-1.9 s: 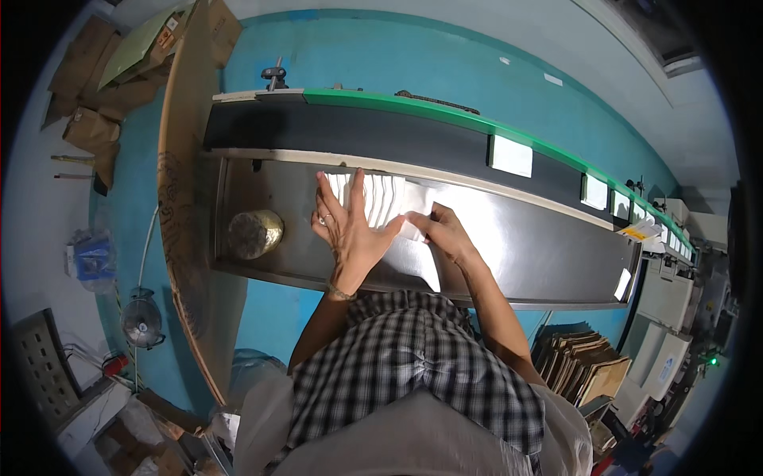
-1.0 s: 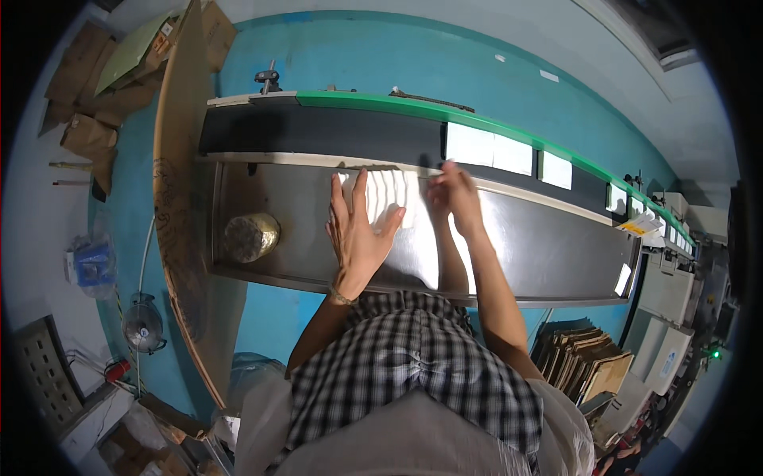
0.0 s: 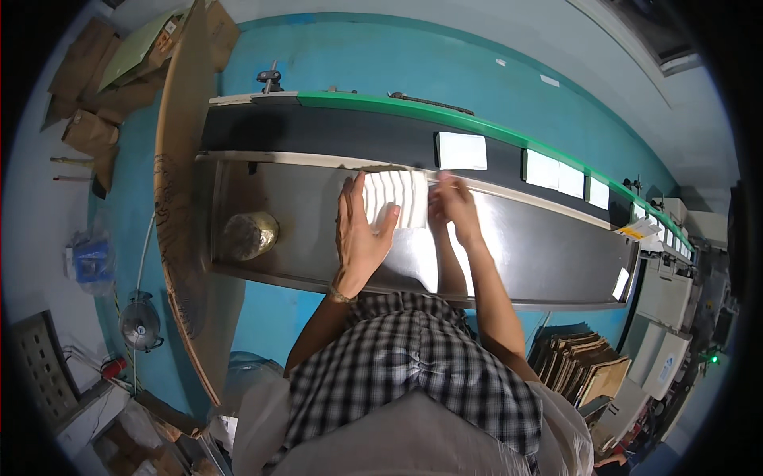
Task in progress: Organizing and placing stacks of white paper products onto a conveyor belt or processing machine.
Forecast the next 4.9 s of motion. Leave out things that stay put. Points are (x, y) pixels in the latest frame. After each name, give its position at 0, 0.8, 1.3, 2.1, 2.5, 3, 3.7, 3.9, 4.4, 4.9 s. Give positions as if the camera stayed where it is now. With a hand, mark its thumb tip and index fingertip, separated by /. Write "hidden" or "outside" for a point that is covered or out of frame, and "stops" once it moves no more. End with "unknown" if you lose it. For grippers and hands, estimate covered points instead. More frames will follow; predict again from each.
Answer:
folded white tissue bundle: hidden (400, 191) (535, 164) (535, 164) (535, 164) (535, 164) hidden hidden hidden hidden
folded white tissue bundle: hidden hidden hidden hidden (402, 188) (510, 155) stops
folded white tissue bundle: hidden hidden hidden hidden hidden hidden (369, 171) (373, 179) (429, 131) (429, 131)
short stack of folded white tissues: (392, 199) (376, 194) (364, 187) (383, 189) (376, 189) (380, 188) (371, 185) (367, 184) (365, 181) (380, 184)
left hand: (400, 212)/(363, 174) (393, 208)/(348, 168) (384, 209)/(360, 163) (394, 202)/(354, 168) (396, 207)/(356, 168) (389, 198)/(360, 169) (384, 197)/(356, 169) (374, 194)/(354, 169) (370, 189)/(356, 168) (380, 190)/(368, 169)
right hand: (438, 176)/(436, 184) (411, 173)/(415, 176) (475, 160)/(477, 165) (454, 164)/(452, 167) (402, 192)/(398, 196) (390, 183)/(393, 187) (387, 179)/(382, 185) (390, 189)/(389, 193) (447, 158)/(438, 166) (388, 184)/(390, 186)

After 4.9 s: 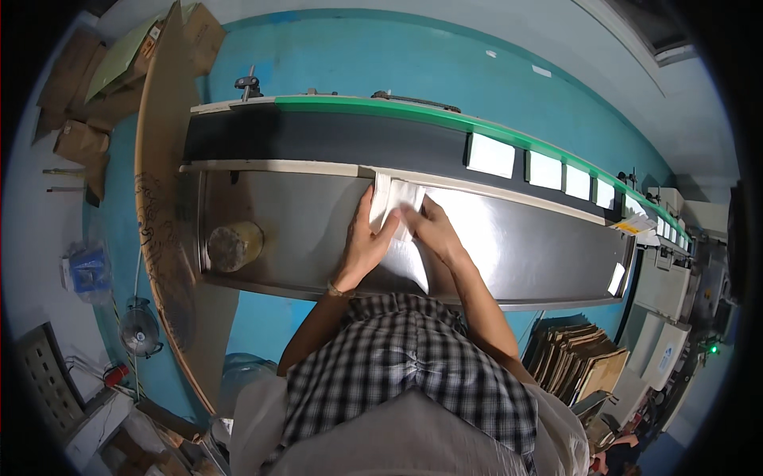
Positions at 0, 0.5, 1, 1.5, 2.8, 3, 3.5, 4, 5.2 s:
brown cylindrical weight: hidden hidden hidden (126, 375) (130, 371) (133, 379) (154, 434) stops
gray-topped cylindrical weight: hidden hidden hidden (154, 426) (154, 426) (154, 426) (159, 428) (133, 405) (133, 405)
short stack of folded white tissues: (391, 202) (395, 194) (437, 135) hidden hidden hidden hidden hidden hidden
left hand: (393, 211)/(378, 186) (395, 223)/(387, 196) (352, 234)/(347, 220) (317, 292)/(312, 282) (153, 415)/(146, 414) (162, 436)/(162, 433) (174, 437)/(160, 440) (177, 443)/(179, 455) (196, 472)/outside
right hand: (402, 203)/(402, 204) (401, 184)/(403, 189) (406, 217)/(404, 212) (365, 210)/(368, 205) (121, 372)/(110, 354) (125, 385)/(112, 366) (171, 434)/(152, 429) (169, 430)/(159, 420) (177, 435)/(154, 428)

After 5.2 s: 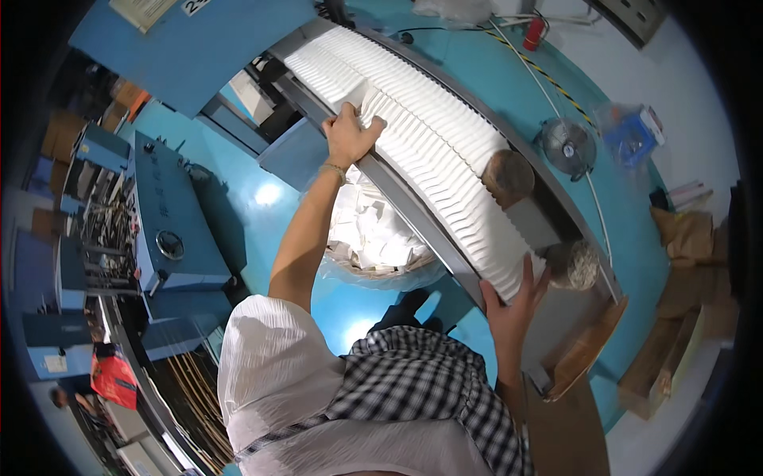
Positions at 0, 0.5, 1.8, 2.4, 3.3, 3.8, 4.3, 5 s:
long row of folded white tissues: (447, 190) (464, 207) (532, 321) outside outside outside outside outside
left hand: (377, 120)/(354, 113) (409, 114)/(383, 104) (459, 261)/(498, 213) outside outside outside outside outside
right hand: (484, 282)/(528, 257) (515, 254)/(527, 239) (524, 381)/(574, 375) outside outside outside outside outside

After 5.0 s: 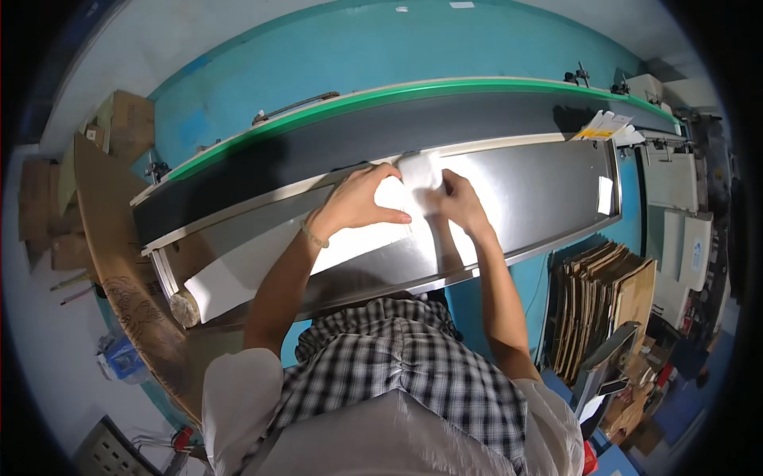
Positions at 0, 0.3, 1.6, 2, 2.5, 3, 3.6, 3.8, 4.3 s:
long row of folded white tissues: (298, 248) (294, 248) (285, 249) (277, 252) (273, 256) (271, 256) (267, 263) (267, 265) (261, 264)
folded white tissue bundle: (420, 170) (523, 96) (523, 96) (523, 96) (523, 96) hidden hidden hidden hidden
folded white tissue bundle: hidden hidden (376, 196) (475, 103) (475, 103) (475, 103) (475, 103) (475, 103) hidden
folded white tissue bundle: hidden hidden hidden hidden hidden hidden (290, 226) (311, 227) (402, 122)
left hand: (406, 220)/(395, 177) (404, 223)/(394, 181) (386, 231)/(380, 178) (383, 231)/(378, 177) (376, 230)/(370, 182) (369, 233)/(364, 187) (361, 233)/(357, 189) (357, 236)/(350, 189) (352, 238)/(345, 189)
right hand: (425, 186)/(431, 174) (441, 141)/(437, 146) (407, 193)/(412, 192) (384, 197)/(387, 196) (376, 190)/(382, 192) (381, 173)/(386, 171) (355, 207)/(365, 200) (371, 205)/(374, 207) (354, 204)/(358, 205)

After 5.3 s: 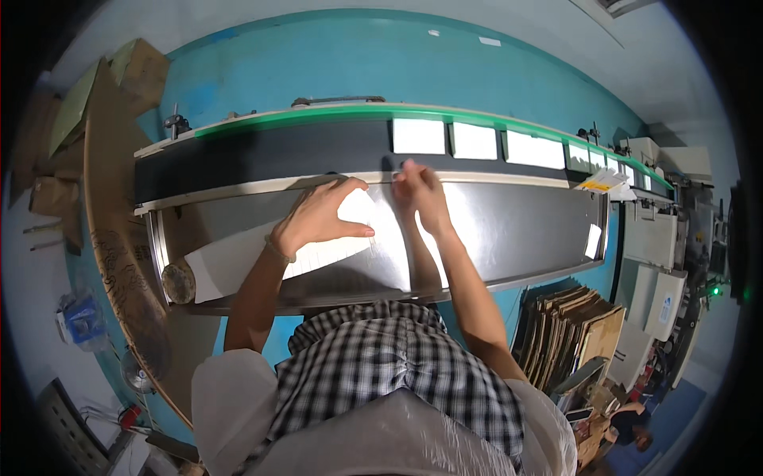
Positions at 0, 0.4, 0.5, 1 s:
folded white tissue bundle: hidden (383, 206) (397, 161) (448, 135)
left hand: (369, 233)/(365, 186) (359, 236)/(356, 188) (359, 235)/(356, 187) (350, 239)/(347, 192)
right hand: (399, 170)/(396, 176) (380, 207)/(380, 207) (391, 179)/(388, 182) (376, 197)/(376, 196)

